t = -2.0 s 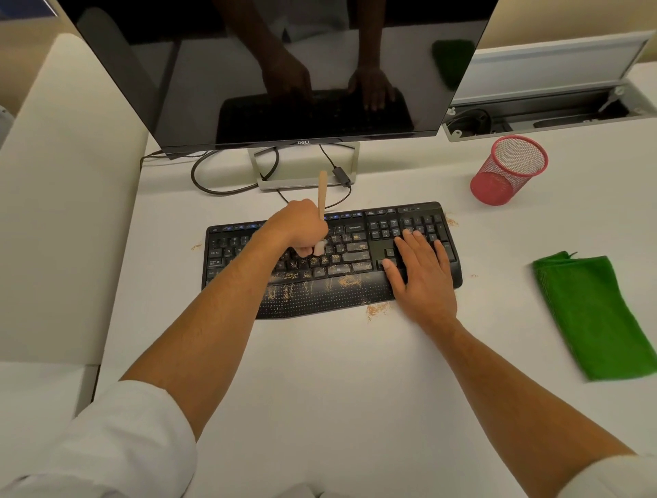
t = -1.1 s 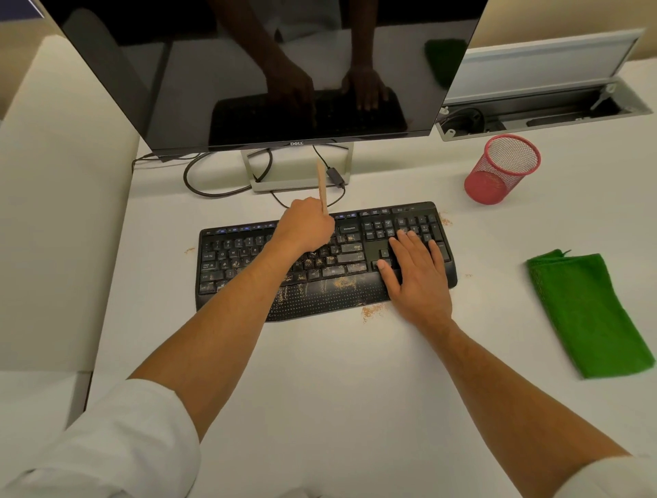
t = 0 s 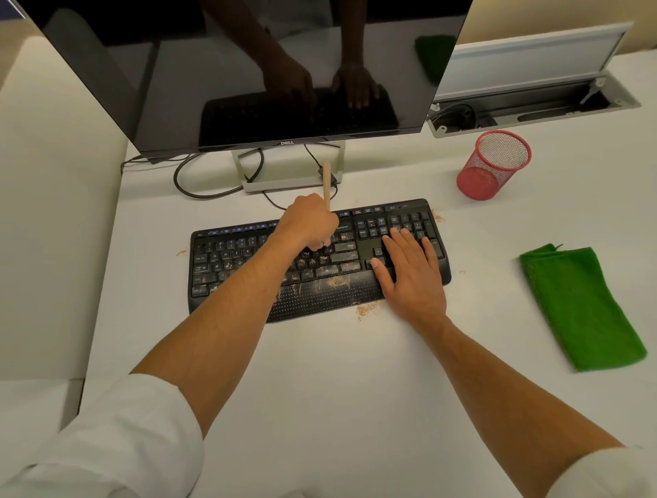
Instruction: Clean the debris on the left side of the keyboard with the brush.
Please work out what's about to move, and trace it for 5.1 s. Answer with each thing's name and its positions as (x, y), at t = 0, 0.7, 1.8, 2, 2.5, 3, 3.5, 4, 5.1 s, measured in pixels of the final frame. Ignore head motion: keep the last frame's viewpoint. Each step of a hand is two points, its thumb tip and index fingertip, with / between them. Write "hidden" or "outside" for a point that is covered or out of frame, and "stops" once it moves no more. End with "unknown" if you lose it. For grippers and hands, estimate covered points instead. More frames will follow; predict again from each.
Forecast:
small wooden-handled brush: (327, 203) (333, 189) (260, 221) (220, 227) (187, 209) (175, 228) (176, 228) (190, 230) (178, 230)
left hand: (325, 217)/(324, 226) (338, 205)/(334, 213) (257, 234)/(250, 242) (217, 240)/(212, 248) (193, 221)/(197, 226) (171, 243)/(169, 247) (176, 243)/(174, 250) (195, 242)/(199, 247) (187, 241)/(188, 246)

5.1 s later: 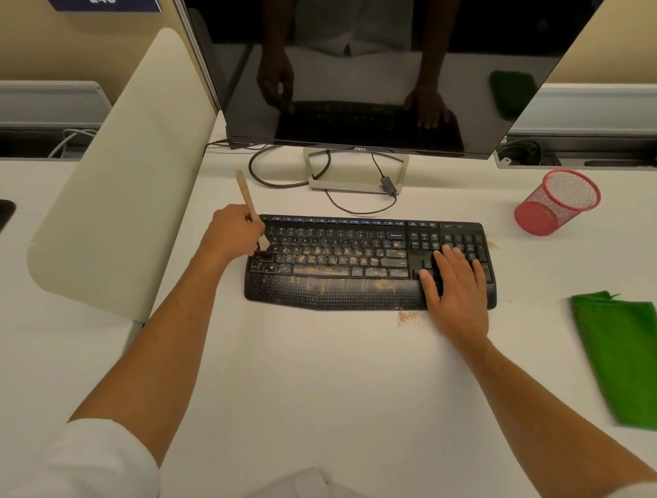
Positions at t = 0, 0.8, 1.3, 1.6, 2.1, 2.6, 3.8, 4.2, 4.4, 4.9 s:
small wooden-handled brush: (251, 209) (270, 218) (279, 215) (279, 223) (280, 212) (266, 214) (288, 204) (289, 202) (288, 216) (282, 218)
left hand: (258, 220)/(256, 225) (270, 230)/(273, 234) (279, 224)/(282, 225) (275, 232)/(275, 238) (279, 217)/(283, 219) (267, 224)/(265, 227) (292, 213)/(291, 220) (292, 213)/(290, 218) (288, 230)/(286, 234) (282, 237)/(279, 240)

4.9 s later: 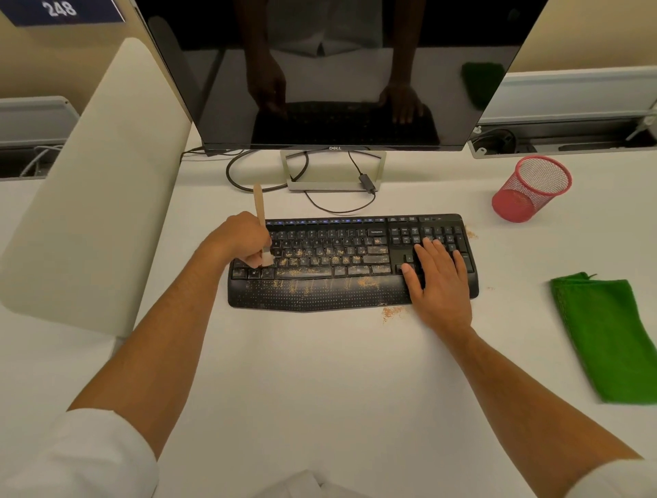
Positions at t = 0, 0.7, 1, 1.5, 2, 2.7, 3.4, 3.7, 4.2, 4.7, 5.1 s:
small wooden-handled brush: (262, 223) (266, 205) (281, 223) (280, 224) (290, 215) (287, 219) (290, 210) (297, 218) (299, 209) (304, 210) (301, 222)
left hand: (263, 242)/(260, 245) (272, 215)/(271, 219) (283, 231)/(281, 238) (280, 236)/(280, 241) (293, 229)/(293, 234) (292, 233)/(290, 237) (293, 218)/(296, 224) (299, 225)/(298, 232) (300, 219)/(296, 226) (307, 223)/(305, 228) (304, 235)/(303, 239)

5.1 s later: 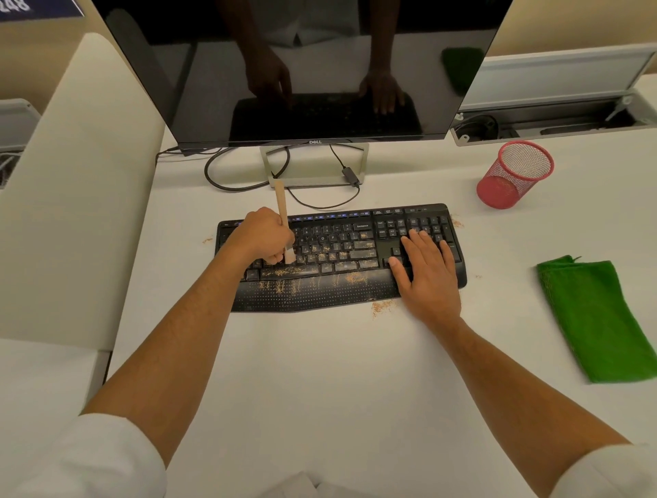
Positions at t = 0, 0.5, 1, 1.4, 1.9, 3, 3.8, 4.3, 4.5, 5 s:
small wooden-handled brush: (284, 220) (293, 218) (292, 217) (307, 218) (291, 202) (307, 208) (303, 201) (310, 203) stops
left hand: (288, 234)/(287, 237) (295, 234)/(292, 237) (287, 232)/(283, 234) (304, 230)/(302, 234) (298, 209)/(296, 216) (308, 220)/(304, 228) (311, 211)/(307, 217) (316, 213)/(312, 219) (319, 216)/(316, 222) (318, 216)/(314, 224)

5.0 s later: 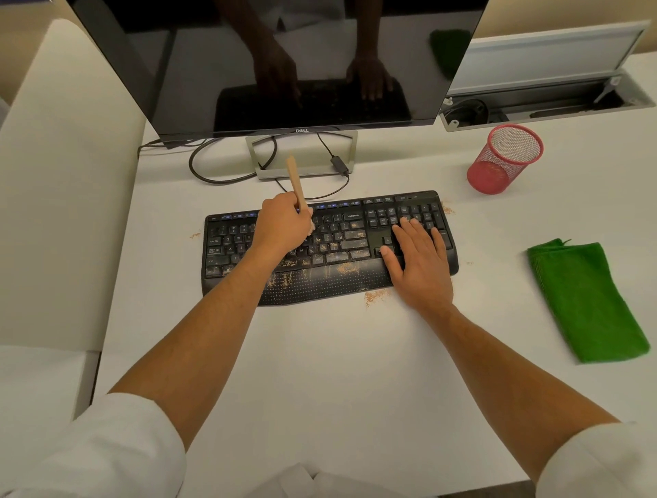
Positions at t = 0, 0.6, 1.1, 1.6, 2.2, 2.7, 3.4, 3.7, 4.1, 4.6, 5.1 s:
small wooden-handled brush: (300, 195) (337, 206) (314, 199) (305, 200) (304, 210) (318, 208) (325, 209) (319, 201) (325, 190) (329, 201) (335, 194)
left hand: (307, 207)/(303, 215) (338, 217)/(339, 223) (300, 215)/(296, 209) (310, 213)/(306, 220) (307, 220)/(301, 228) (323, 219)/(318, 230) (327, 217)/(323, 227) (326, 208)/(321, 218) (331, 194)/(329, 203) (336, 211)/(332, 219) (341, 205)/(335, 215)

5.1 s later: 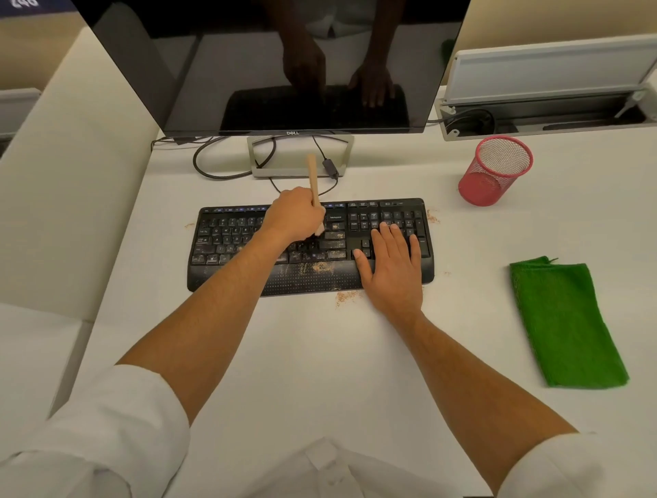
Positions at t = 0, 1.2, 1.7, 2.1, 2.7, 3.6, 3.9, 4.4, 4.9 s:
small wooden-handled brush: (315, 195) (323, 205) (332, 210) (327, 205) (342, 205) (340, 206) (345, 209) (330, 188) (338, 207)
left hand: (319, 205)/(314, 215) (327, 219)/(323, 224) (332, 221)/(326, 227) (329, 220)/(325, 227) (343, 220)/(339, 221) (327, 212)/(322, 217) (345, 222)/(335, 225) (333, 198)/(328, 209) (338, 218)/(332, 224)

